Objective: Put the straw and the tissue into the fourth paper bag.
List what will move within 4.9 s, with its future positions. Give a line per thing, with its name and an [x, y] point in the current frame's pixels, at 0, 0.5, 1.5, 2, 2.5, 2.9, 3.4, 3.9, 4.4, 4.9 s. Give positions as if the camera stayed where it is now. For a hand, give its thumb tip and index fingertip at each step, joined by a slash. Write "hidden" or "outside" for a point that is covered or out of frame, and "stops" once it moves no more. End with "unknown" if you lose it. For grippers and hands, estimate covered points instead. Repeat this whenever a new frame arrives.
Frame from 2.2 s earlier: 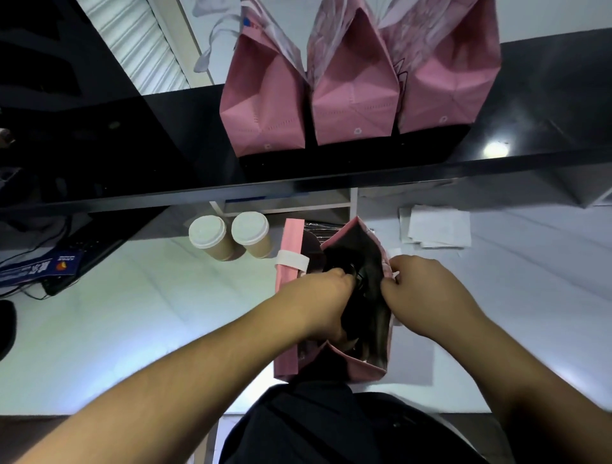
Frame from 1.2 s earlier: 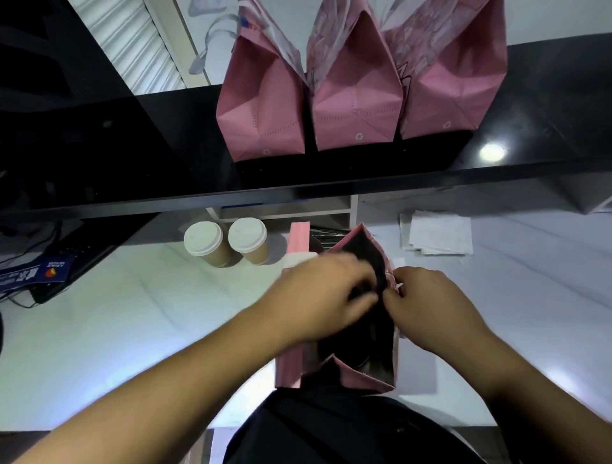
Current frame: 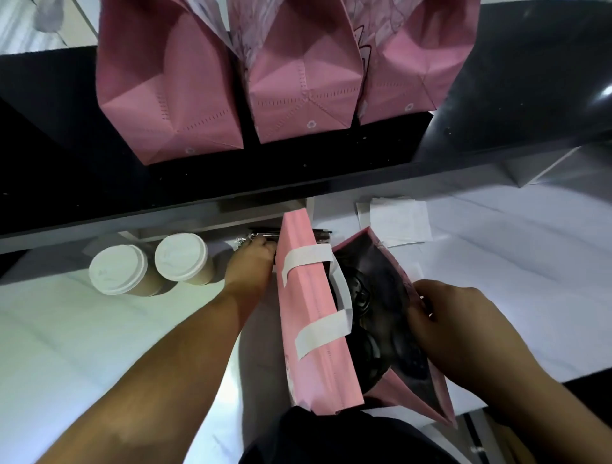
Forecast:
pink patterned bag with white handles: [356, 320] [359, 324] [349, 337] [350, 343] [364, 350] [370, 352] [363, 338] [352, 325] [344, 320] [343, 320]
dark wrapped straws: [268, 244] [270, 250] [243, 263] [390, 339] hidden hidden hidden hidden hidden hidden
left hand: [272, 260]/[274, 247] [258, 256]/[262, 257] [215, 277]/[230, 293] [309, 320]/[303, 352] [367, 318]/[363, 329] [360, 272]/[364, 252] [324, 322]/[311, 239] [293, 289]/[302, 235] [288, 287]/[301, 233] [284, 288]/[300, 234]
right hand: [409, 297]/[415, 318] [414, 297]/[427, 325] [405, 301]/[408, 322] [403, 302]/[409, 320] [418, 300]/[426, 320] [420, 300]/[432, 321] [419, 281]/[433, 305] [425, 230]/[421, 237] [403, 218]/[392, 200] [407, 219]/[398, 212]

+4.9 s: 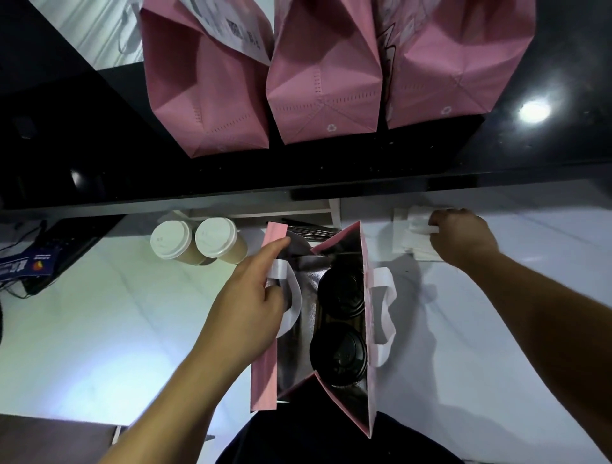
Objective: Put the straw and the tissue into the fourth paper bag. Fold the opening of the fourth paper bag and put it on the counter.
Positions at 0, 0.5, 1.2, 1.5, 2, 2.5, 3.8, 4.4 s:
pink patterned bag with white handles: [316, 323] [316, 327] [304, 350] [307, 343] [313, 341] [321, 331] [323, 363] [330, 357]
white tissue: [425, 222] [427, 231] [320, 359] [321, 351] [307, 381] [307, 381] [307, 381] hidden
left hand: [270, 281]/[289, 235] [270, 286]/[288, 236] [258, 286]/[263, 223] [258, 282]/[238, 222] [256, 309]/[241, 336] [283, 249]/[285, 267] [258, 381]/[263, 347] [261, 351]/[240, 286]
right hand: [443, 233]/[436, 224] [436, 237]/[430, 233] [342, 310]/[337, 318] [338, 300]/[329, 293] [340, 251]/[342, 250] [407, 285]/[400, 282] [399, 388]/[388, 349] [403, 338]/[411, 308]

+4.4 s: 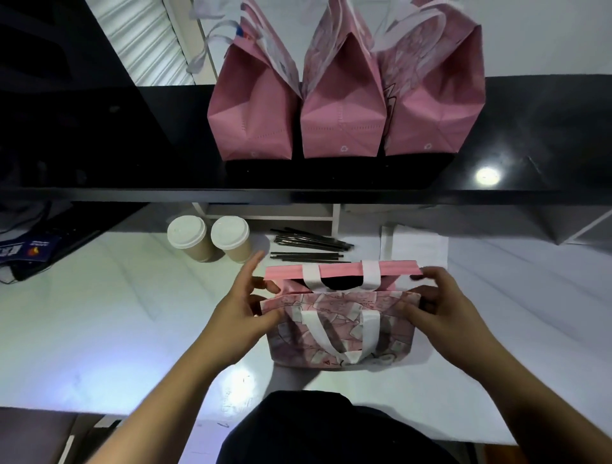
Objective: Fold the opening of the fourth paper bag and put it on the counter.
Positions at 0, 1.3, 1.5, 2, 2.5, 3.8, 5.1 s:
left hand: [281, 311]/[269, 255] [316, 254]/[309, 261] [312, 286]/[309, 263] [270, 286]/[292, 278] [287, 278]/[302, 265] [367, 329]/[360, 342] [330, 279]/[325, 271]
right hand: [398, 302]/[405, 277] [389, 285]/[384, 261] [391, 289]/[386, 274] [396, 288]/[392, 280] [389, 275]/[382, 264] [369, 263]/[368, 267] [375, 279]/[375, 277]

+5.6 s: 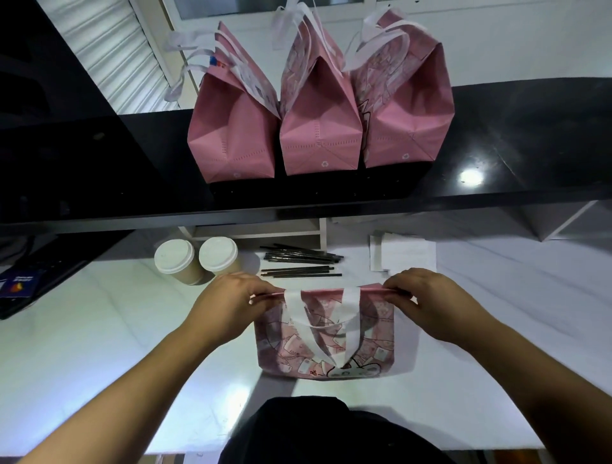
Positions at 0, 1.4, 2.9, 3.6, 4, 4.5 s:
pink patterned bag with white handles: [325, 330] [325, 334] outside [517, 72] [548, 58] [555, 51]
left hand: [274, 299]/[283, 290] [300, 289]/[309, 281] [544, 115]/[574, 79] [475, 88]/[478, 81] [514, 68]/[507, 54] [600, 140]/[597, 110]
right hand: [387, 295]/[384, 291] [365, 297]/[351, 288] outside outside outside outside

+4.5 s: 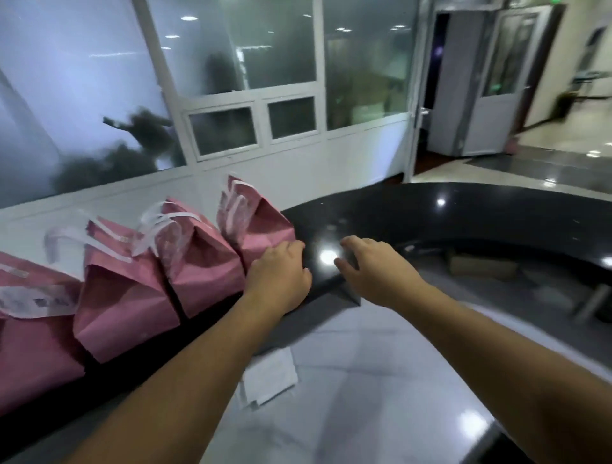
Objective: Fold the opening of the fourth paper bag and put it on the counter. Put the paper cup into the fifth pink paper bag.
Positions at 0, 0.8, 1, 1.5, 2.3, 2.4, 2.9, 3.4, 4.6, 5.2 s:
left hand: [305, 265]/[300, 246] outside outside unknown
right hand: [337, 259]/[343, 245] outside unknown

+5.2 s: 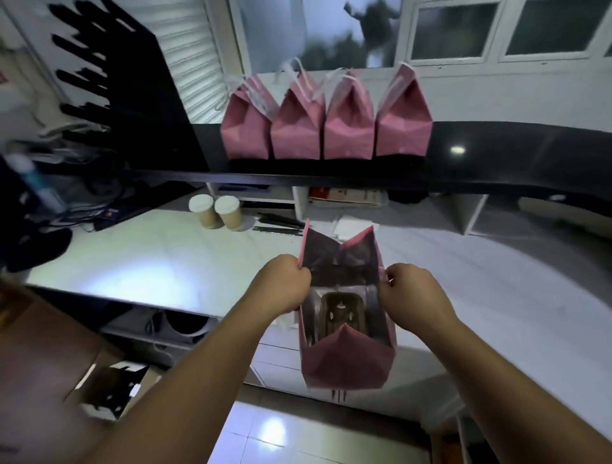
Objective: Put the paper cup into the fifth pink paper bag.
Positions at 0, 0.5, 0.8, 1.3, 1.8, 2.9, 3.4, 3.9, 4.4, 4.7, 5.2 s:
pink bag with white handles and silver lining: [344, 308] [285, 230] [269, 214] [265, 213] [267, 213] [268, 215] [274, 216] [277, 214] [273, 215] [271, 212] [267, 210]
brown paper cup with white lid: [229, 211] [229, 211] [229, 211] [229, 211] [232, 207] [269, 172] [302, 234] [299, 246] [308, 237] [290, 236] [290, 236]
left hand: [299, 269]/[304, 281] [266, 214]/[269, 224] [258, 204]/[258, 212] [262, 196]/[263, 194] [233, 204]/[228, 196] [261, 174]/[266, 145] [294, 229]/[303, 215] [293, 250]/[300, 227] [298, 230]/[304, 224] [246, 190]/[247, 185] [212, 204]/[200, 191]
right hand: [383, 277]/[384, 296] [329, 225]/[329, 239] [316, 218]/[315, 229] [306, 216]/[307, 227] [301, 215]/[303, 228] [301, 216]/[303, 224] [310, 221]/[312, 229] [310, 216]/[313, 225] [311, 214]/[312, 222] [309, 210]/[310, 222] [305, 208]/[306, 219]

